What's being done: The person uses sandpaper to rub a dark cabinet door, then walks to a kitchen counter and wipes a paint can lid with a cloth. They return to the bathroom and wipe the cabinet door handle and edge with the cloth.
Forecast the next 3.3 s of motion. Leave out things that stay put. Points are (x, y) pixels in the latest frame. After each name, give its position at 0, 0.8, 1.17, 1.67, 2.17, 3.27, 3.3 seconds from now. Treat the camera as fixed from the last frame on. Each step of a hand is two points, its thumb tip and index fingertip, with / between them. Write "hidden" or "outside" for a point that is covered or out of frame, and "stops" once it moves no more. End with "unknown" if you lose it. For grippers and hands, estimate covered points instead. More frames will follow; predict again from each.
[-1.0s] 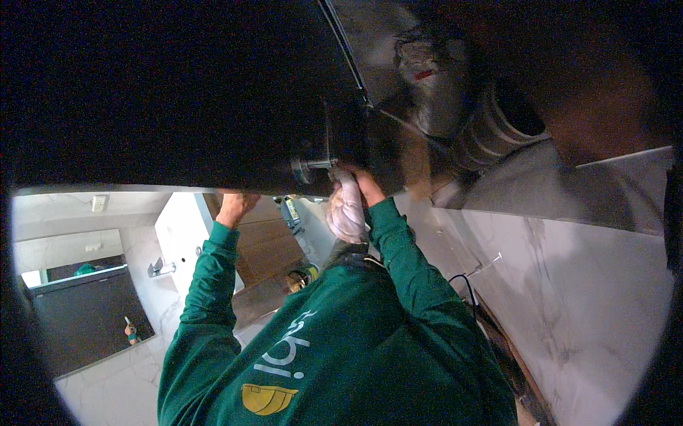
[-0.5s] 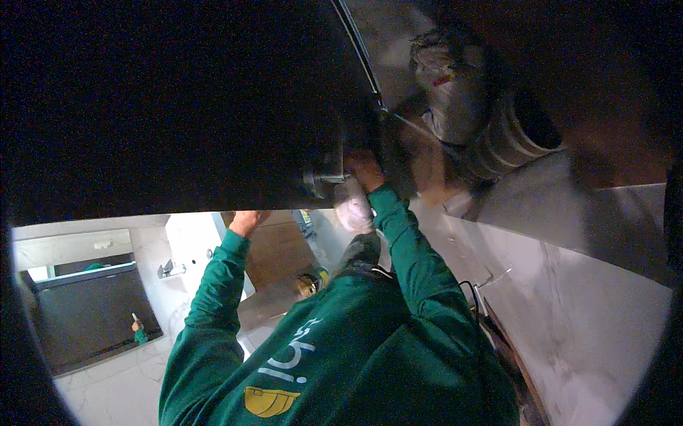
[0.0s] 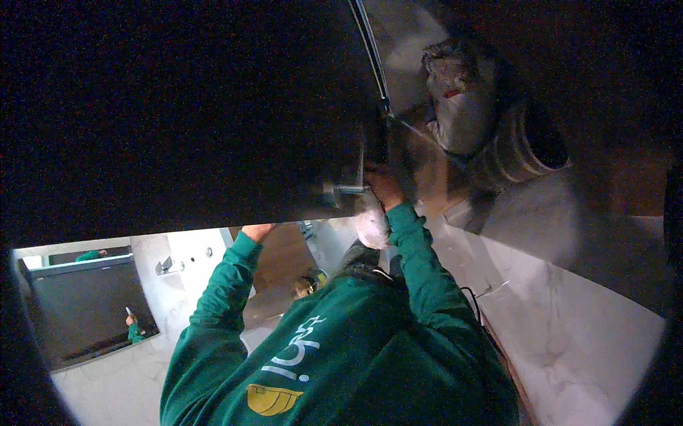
pale pink cloth: (370, 222) (387, 194) (371, 228) (384, 219) (384, 186) hidden hidden
dark door with metal handle: (251, 128) (261, 125) (266, 115) (274, 118) (281, 108) (325, 74) (326, 75)
left hand: (286, 204)/(285, 189) (303, 200)/(308, 187) (299, 193)/(304, 183) (294, 172)/(291, 163) (311, 165)/(307, 157) (324, 151)/(328, 158) (325, 152)/(329, 158)
right hand: (363, 181)/(357, 170) (355, 144)/(362, 140) (350, 186)/(356, 173) (387, 170)/(392, 165) (372, 132)/(387, 125) (394, 118)/(404, 115) (395, 114)/(405, 112)

